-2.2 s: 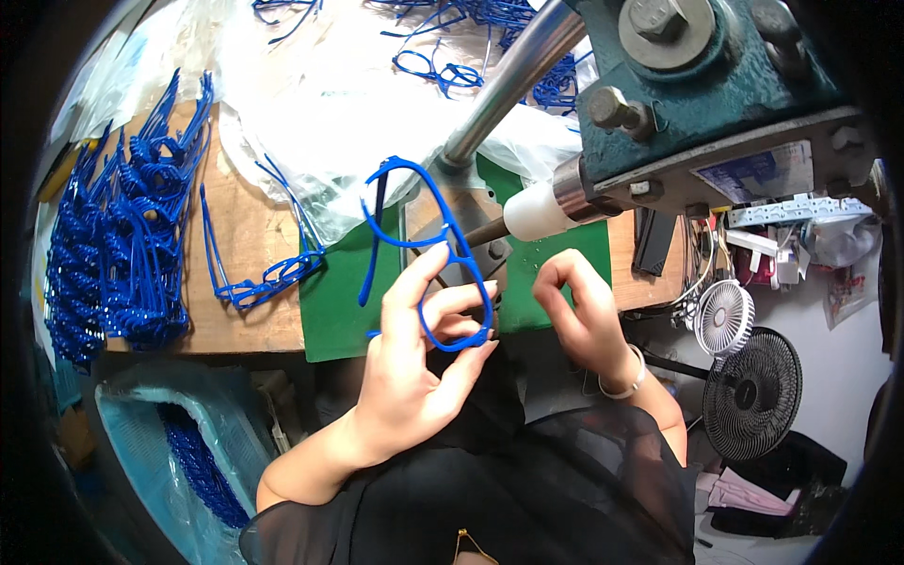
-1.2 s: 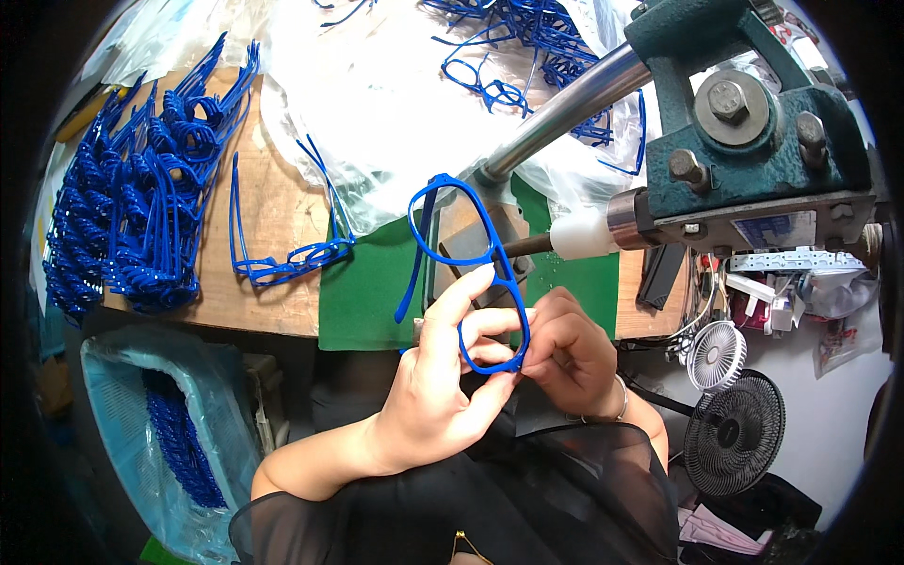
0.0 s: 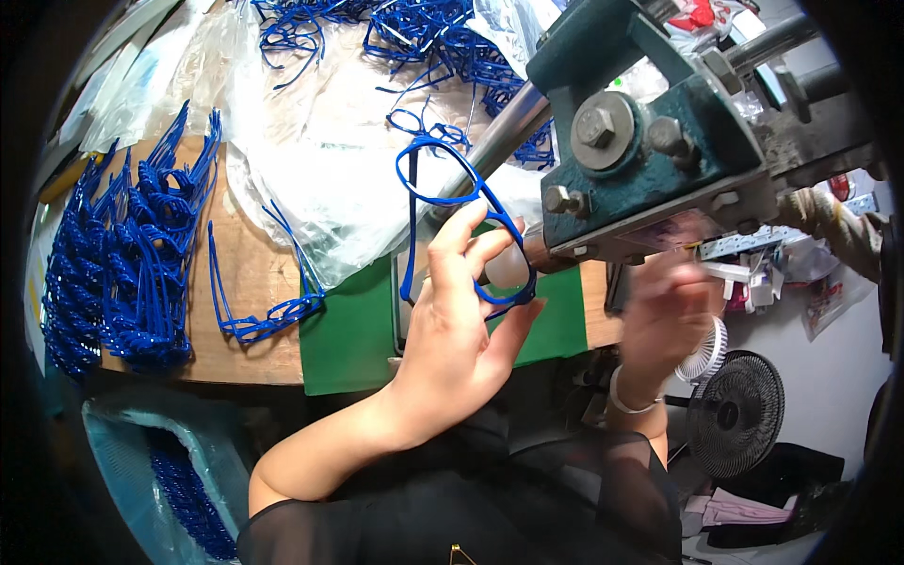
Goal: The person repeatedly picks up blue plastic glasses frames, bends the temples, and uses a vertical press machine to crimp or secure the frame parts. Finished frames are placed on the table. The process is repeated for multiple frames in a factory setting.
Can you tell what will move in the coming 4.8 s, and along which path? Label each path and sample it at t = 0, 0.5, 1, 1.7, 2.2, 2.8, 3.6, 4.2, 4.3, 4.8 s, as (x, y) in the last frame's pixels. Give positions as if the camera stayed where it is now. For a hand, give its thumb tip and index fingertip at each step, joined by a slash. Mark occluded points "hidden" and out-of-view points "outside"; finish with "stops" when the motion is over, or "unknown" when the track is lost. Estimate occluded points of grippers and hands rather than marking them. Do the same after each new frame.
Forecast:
blue plastic glasses frame: (473, 212) (486, 194) (479, 204) (369, 293) (424, 352) (442, 383) (455, 414) (461, 413) stops
cloth-wrapped press lever: (831, 222) (794, 296) (826, 230) hidden hidden (825, 204) stops
left hand: (523, 304)/(476, 207) (545, 277)/(505, 204) (532, 292)/(490, 207) (412, 357)/(353, 277) (384, 332)/(410, 344) (459, 381)/(452, 331) (481, 424)/(475, 374) (484, 431)/(482, 380) stops
right hand: (702, 291)/(667, 267) (823, 488)/(838, 427) unknown

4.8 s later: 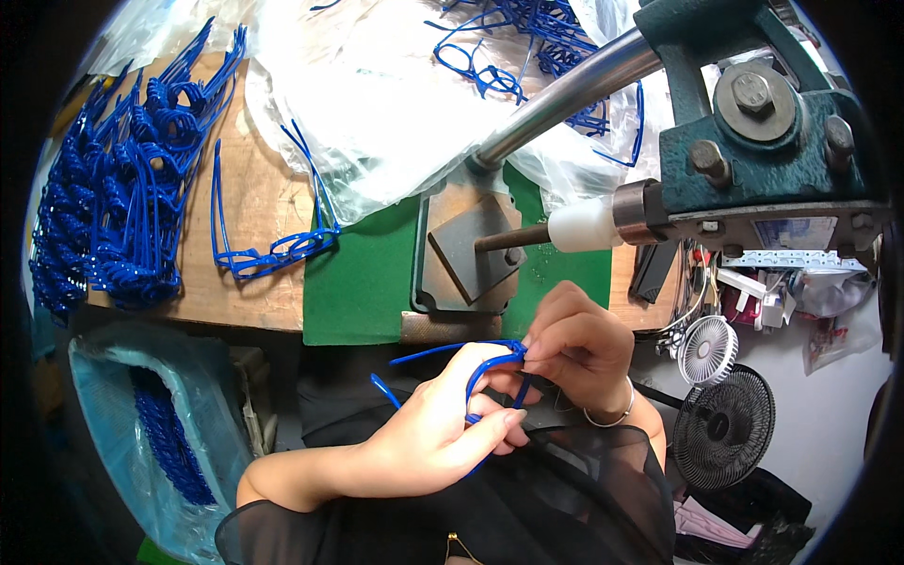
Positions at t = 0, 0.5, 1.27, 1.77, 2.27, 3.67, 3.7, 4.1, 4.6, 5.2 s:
blue plastic glasses frame: (494, 393) (496, 394) (606, 294) (633, 312) (597, 300) hidden hidden (289, 258) stops
blue plastic glasses frame: (476, 71) (476, 71) (476, 71) (476, 71) (476, 71) (497, 78) (504, 77) (464, 59) (453, 350) (453, 247)
cloth-wrapped press lever: hidden hidden hidden (867, 334) (868, 256) (872, 310) stops
left hand: (513, 419)/(516, 358) (515, 419)/(518, 356) (588, 274)/(566, 213) (608, 268)/(566, 200) (570, 280)/(543, 211) (475, 110)/(475, 78) (490, 90)/(490, 68) (423, 47)/(418, 63) (396, 333)/(406, 330) (477, 355)/(398, 230)
right hand: (518, 363)/(528, 350) (527, 371)/(516, 314) (689, 289)/(669, 256) unknown

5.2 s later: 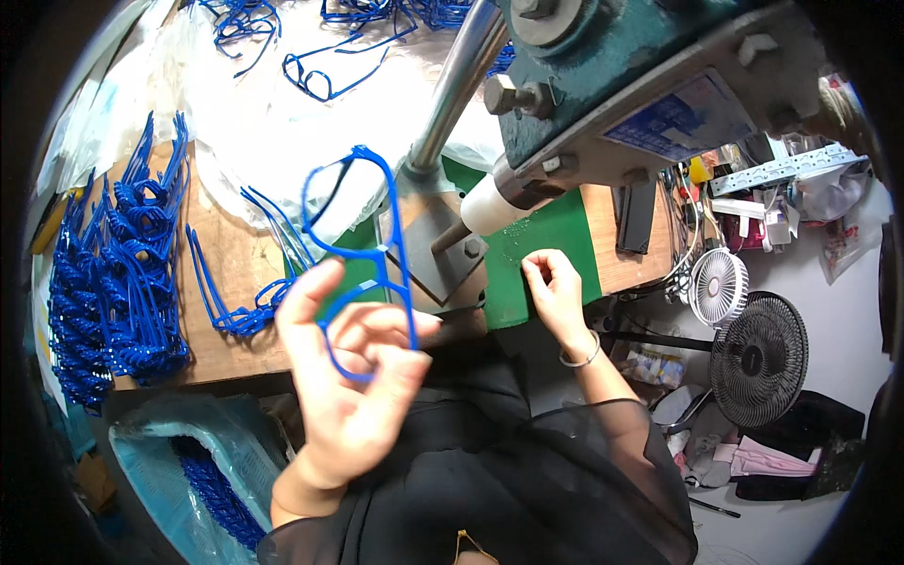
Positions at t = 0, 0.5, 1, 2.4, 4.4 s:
blue plastic glasses frame: (374, 261) (417, 260) (380, 264) (397, 273) (420, 118)
left hand: (422, 353)/(327, 260) (473, 361)/(411, 263) (461, 358)/(395, 257) (468, 375)/(407, 270) (514, 231)/(453, 132)
right hand: (527, 263)/(529, 262) (516, 267)/(523, 263) (462, 340)/(472, 332) (472, 357)/(481, 349) unknown

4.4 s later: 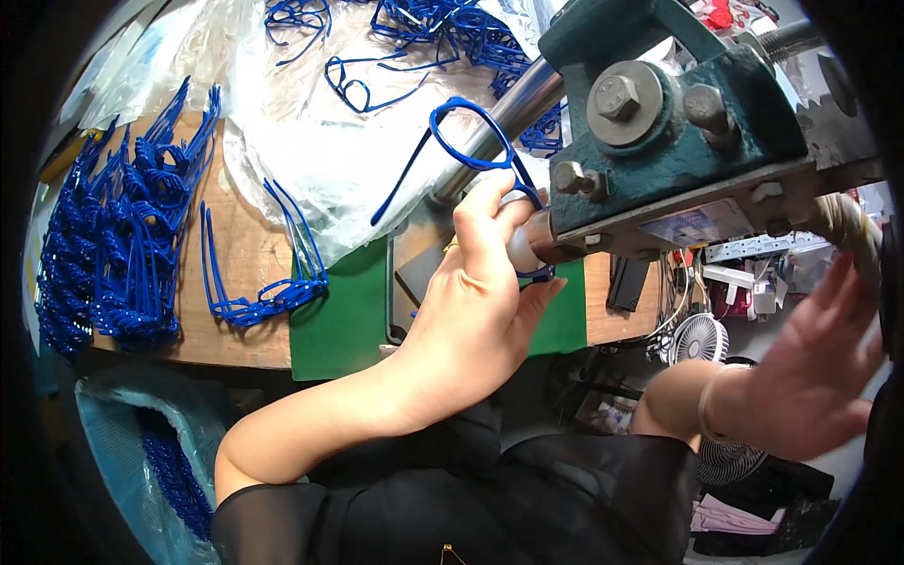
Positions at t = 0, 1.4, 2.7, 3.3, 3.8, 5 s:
blue plastic glasses frame: (497, 172) (448, 376) (455, 407) (458, 412) (457, 412) (508, 311)
left hand: (532, 279)/(501, 182) (469, 378)/(464, 326) (475, 430)/(478, 378) (478, 437)/(480, 386) (477, 437)/(479, 385) (529, 301)/(513, 243)

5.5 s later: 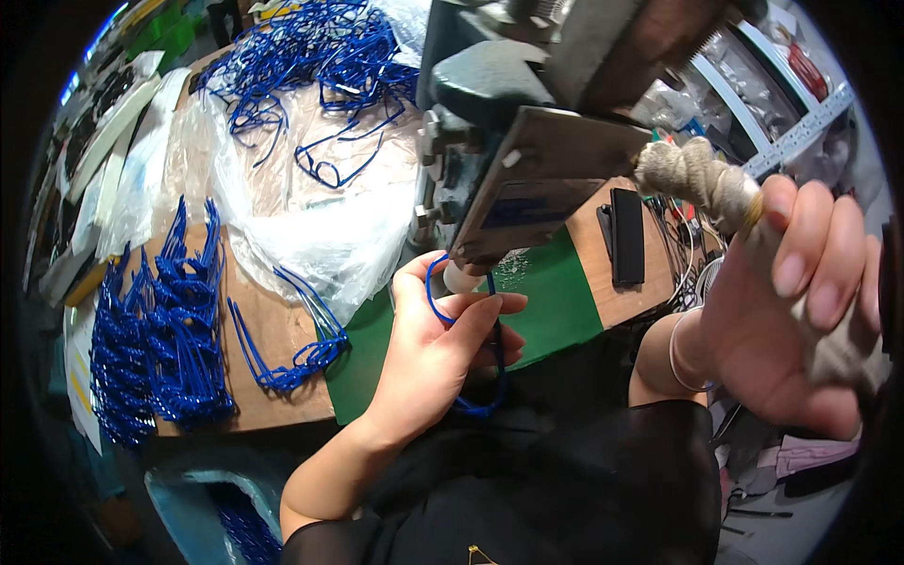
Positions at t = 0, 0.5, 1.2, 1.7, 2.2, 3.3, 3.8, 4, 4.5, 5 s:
blue plastic glasses frame: (477, 328) (456, 325) (369, 355) (289, 352) (302, 370) stops
blue plastic glasses frame: (319, 165) (319, 165) (319, 165) (319, 165) (345, 155) (404, 326) (392, 320) (413, 310) (414, 315) (411, 318)
cloth-wrapped press lever: (742, 205) (758, 127) hidden hidden (835, 192) hidden hidden hidden hidden hidden
left hand: (490, 299)/(458, 266) (475, 302)/(446, 264) (389, 364)/(380, 333) (349, 328)/(335, 293) (313, 157)/(315, 156) (439, 392)/(393, 339) (443, 401)/(375, 321) (459, 394)/(397, 313) (462, 388)/(398, 312) (457, 400)/(396, 317)

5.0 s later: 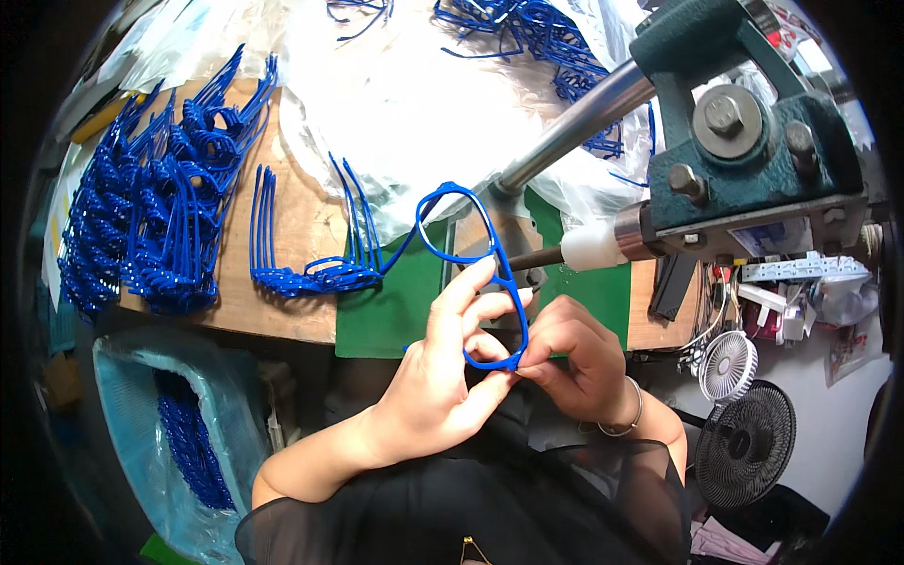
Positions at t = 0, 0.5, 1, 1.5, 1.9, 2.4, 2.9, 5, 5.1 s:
blue plastic glasses frame: (487, 268) (503, 270) (505, 244) (570, 177) (584, 162) (587, 176) (475, 206) (506, 389) (507, 390)
cloth-wrapped press lever: hidden hidden hidden (871, 260) (819, 355) hidden hidden hidden hidden
left hand: (506, 380)/(484, 262) (506, 381)/(500, 272) (533, 364)/(512, 238) (605, 282)/(567, 175) (605, 276)/(587, 163) (591, 283)/(573, 186) (520, 318)/(469, 200) (521, 412)/(530, 360) (521, 412)/(530, 360)
right hand: (511, 372)/(529, 361) (515, 375)/(527, 363) (591, 347)/(588, 325) unknown

